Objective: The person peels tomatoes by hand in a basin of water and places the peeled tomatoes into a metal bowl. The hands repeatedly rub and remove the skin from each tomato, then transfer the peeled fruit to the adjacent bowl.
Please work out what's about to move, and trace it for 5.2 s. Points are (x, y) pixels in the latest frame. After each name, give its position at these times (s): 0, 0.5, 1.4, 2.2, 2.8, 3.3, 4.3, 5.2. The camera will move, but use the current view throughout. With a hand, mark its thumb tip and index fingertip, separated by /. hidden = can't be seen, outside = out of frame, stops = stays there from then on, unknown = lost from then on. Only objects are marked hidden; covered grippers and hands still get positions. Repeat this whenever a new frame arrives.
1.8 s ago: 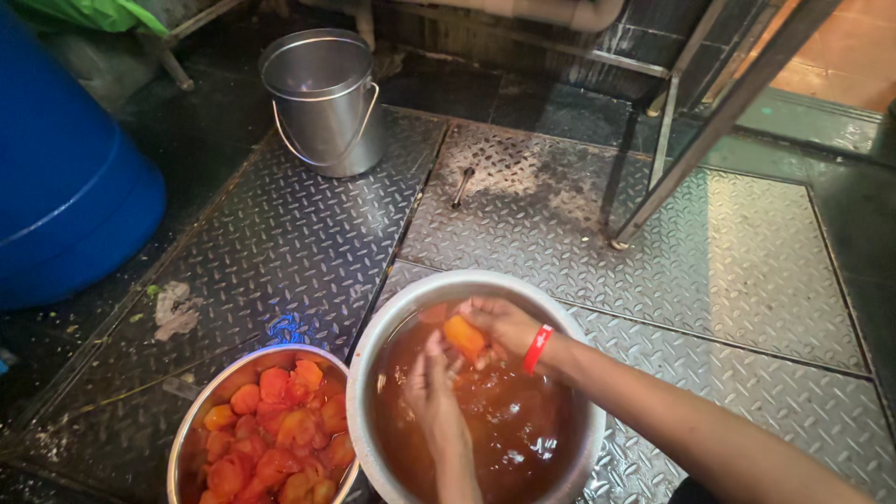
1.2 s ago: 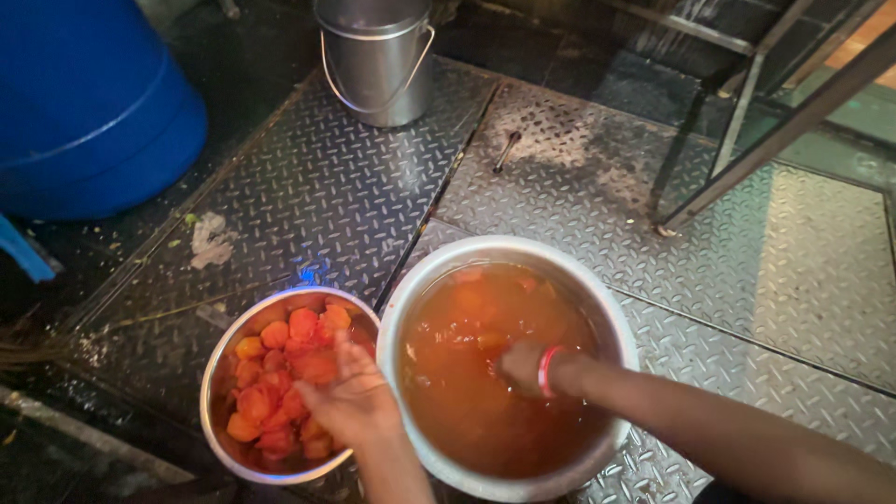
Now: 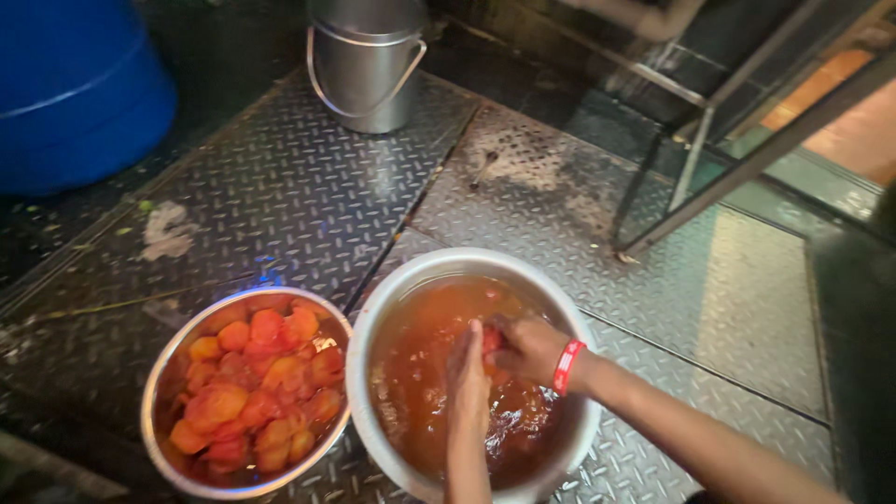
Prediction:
red tomato: (490, 340) (451, 353) (476, 322) (500, 302) (488, 317) (500, 317) (481, 313) hidden
left hand: (475, 328)/(485, 327) (426, 339)/(453, 332) (466, 336)/(459, 322) (451, 328)/(450, 318) (467, 328)/(469, 319) (430, 333)/(432, 327) (480, 335)/(470, 323) (483, 333)/(486, 325)
right hand: (495, 358)/(488, 331) (499, 354)/(483, 333) (484, 331)/(477, 294) (490, 304)/(481, 295) (479, 308)/(471, 312) (503, 325)/(483, 305) (480, 305)/(472, 297) (489, 291)/(481, 294)

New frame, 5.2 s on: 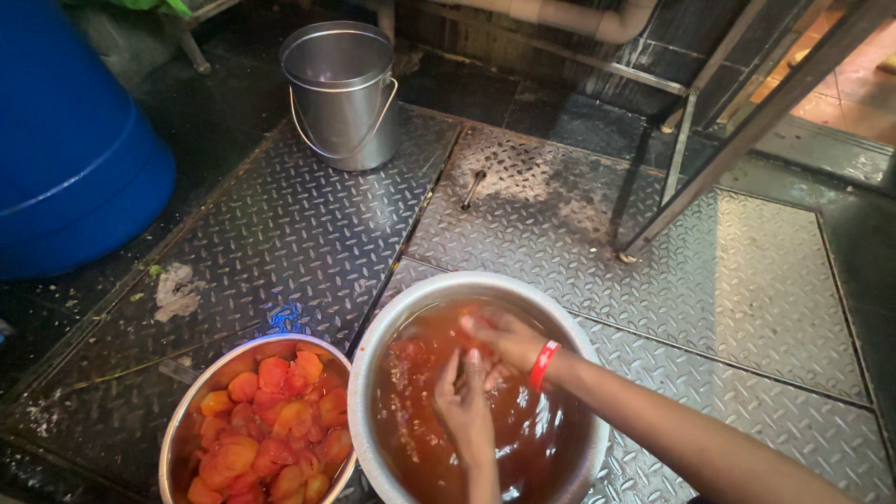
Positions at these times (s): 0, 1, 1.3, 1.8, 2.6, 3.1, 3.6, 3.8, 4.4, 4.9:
red tomato: hidden (441, 367) (288, 411) hidden hidden hidden hidden hidden hidden hidden
small yellow-orange tomato: hidden hidden hidden hidden (470, 421) (447, 420) (449, 413) (452, 414) (458, 428) (457, 417)
left hand: (470, 358)/(473, 350) (422, 365)/(421, 354) (267, 432)/(291, 409) (412, 386)/(412, 377) (434, 402)/(451, 398) (427, 407)/(429, 393) (433, 411)/(430, 390) (436, 415)/(433, 388) (406, 413)/(417, 387) (421, 406)/(416, 382)
right hand: (469, 317)/(466, 319) (452, 343)/(449, 351) (492, 421)/(487, 403) (509, 467)/(504, 451) (458, 400)/(452, 397) (452, 416)/(447, 404) (459, 383)/(460, 385) (469, 374)/(470, 374) (440, 426)/(437, 419) (481, 391)/(477, 387)

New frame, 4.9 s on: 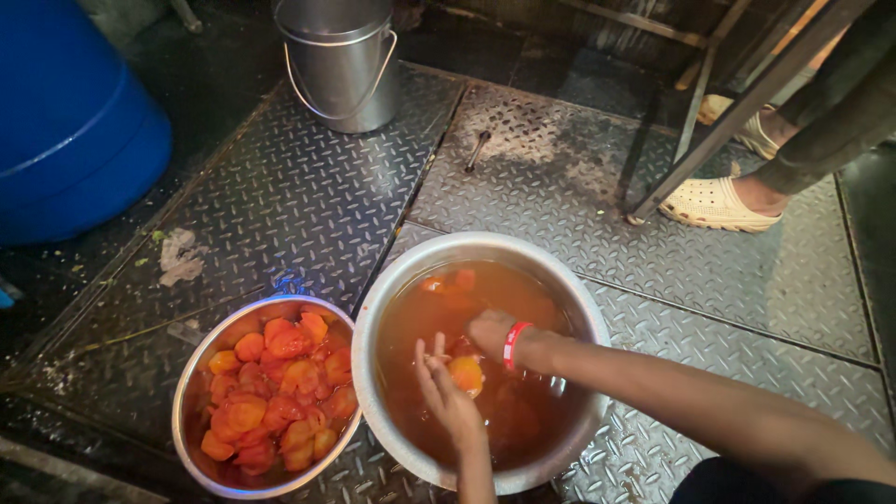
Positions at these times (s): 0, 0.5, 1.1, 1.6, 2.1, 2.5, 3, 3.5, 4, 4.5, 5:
small yellow-orange tomato: (465, 374) (455, 368) (455, 337) (463, 327) (457, 333) (472, 316) (344, 372) (260, 363) stops
left hand: (429, 362)/(424, 340) (426, 356)/(428, 335) (442, 351)/(438, 351) (440, 348)/(453, 342) (440, 354)/(440, 345) (429, 355)/(414, 345) (307, 387)/(344, 361) (472, 360)/(443, 345) (507, 418)/(501, 408) (478, 360)/(479, 357) (414, 347)/(439, 337)
right hand: (488, 349)/(484, 345) (443, 349)/(437, 345) (444, 353)/(441, 334) (454, 323)/(445, 316) (454, 351)/(440, 333) (474, 334)/(456, 313) (492, 394)/(489, 392) (523, 434)/(517, 417) (537, 426)/(522, 395) (463, 328)/(476, 314) (454, 371)/(440, 351)

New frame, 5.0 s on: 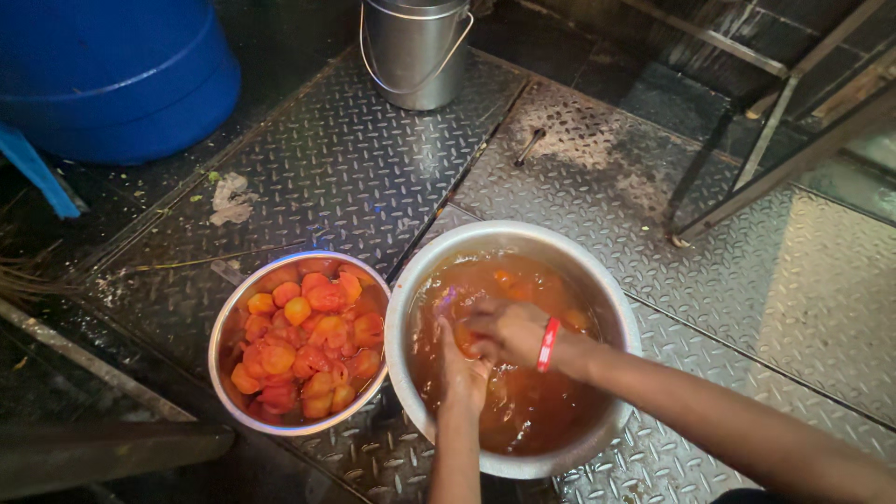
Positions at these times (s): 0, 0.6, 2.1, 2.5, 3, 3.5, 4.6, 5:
red-orange tomato: (501, 340) (486, 351) (475, 334) (457, 332) (468, 323) (470, 327) (466, 331) (459, 330)
left hand: (443, 321)/(467, 317) (465, 320)/(478, 318) (468, 321)/(465, 315) (442, 324)/(457, 312) (455, 320)/(451, 308) (468, 319)/(465, 312) (460, 317)/(455, 313) (458, 318)/(452, 313)
right hand: (481, 348)/(470, 327) (485, 327)/(484, 323) (484, 308)/(482, 308) (482, 333)/(473, 321) (483, 316)/(481, 310) (497, 299)/(498, 299) (480, 323)/(475, 311) (477, 341)/(471, 317)

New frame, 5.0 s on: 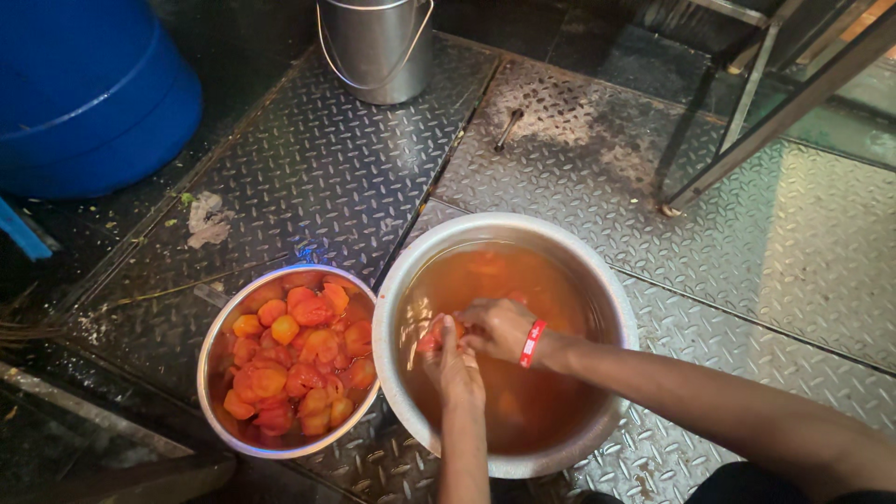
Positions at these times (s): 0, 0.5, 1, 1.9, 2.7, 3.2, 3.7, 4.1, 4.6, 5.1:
yellow-orange tomato: hidden hidden hidden hidden hidden hidden (476, 358) (444, 362) (450, 356) (495, 340)
left hand: (446, 320)/(441, 315) (450, 325)/(445, 323) (433, 325)/(451, 323) (437, 337)/(455, 352) (376, 207)/(372, 221) (319, 322)/(306, 317) (468, 324)/(465, 340) (446, 333)/(448, 343) (451, 329)/(447, 329) (484, 327)/(483, 342)
right hand: (468, 343)/(459, 319) (469, 331)/(468, 324) (476, 312)/(475, 309) (478, 357)/(471, 352) (525, 412)/(528, 401) (541, 393)/(530, 377) (482, 360)/(453, 341) (483, 386)/(484, 360) (483, 335)/(480, 332) (488, 372)/(473, 329)

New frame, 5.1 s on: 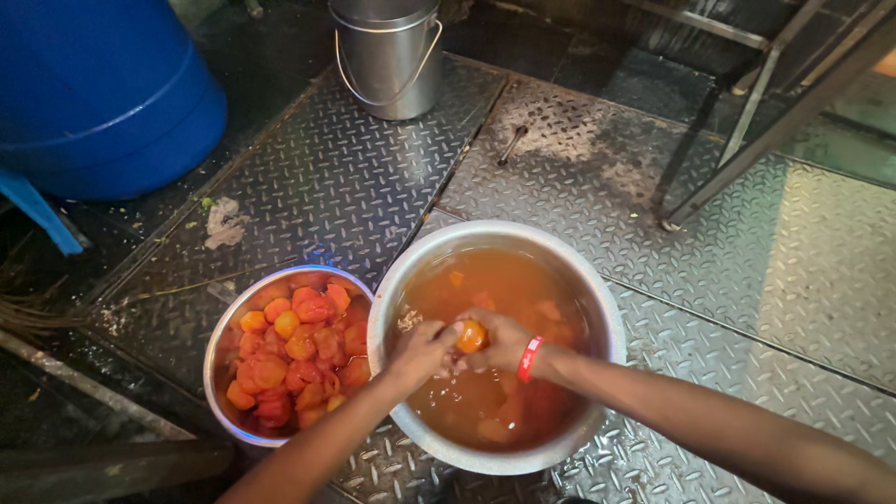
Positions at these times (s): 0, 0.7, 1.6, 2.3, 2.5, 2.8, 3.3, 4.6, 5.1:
yellow-orange tomato: (470, 336) (465, 324) (464, 315) (468, 307) (474, 313) (472, 316) (460, 302) (464, 314) (468, 322)
left hand: (460, 324)/(461, 340) (447, 321)/(450, 324) (440, 297)/(444, 302) (445, 299)/(450, 302) (423, 292)/(424, 297) (451, 316)/(457, 316) (445, 311)/(443, 289) (440, 310)/(443, 308) (448, 305)/(448, 290)
right hand: (459, 365)/(450, 325) (451, 345)/(451, 328) (469, 311)/(457, 301) (455, 314)/(455, 311) (469, 317)/(457, 300) (462, 323)/(452, 291) (455, 316)/(453, 297) (465, 306)/(452, 299) (467, 305)/(454, 306)

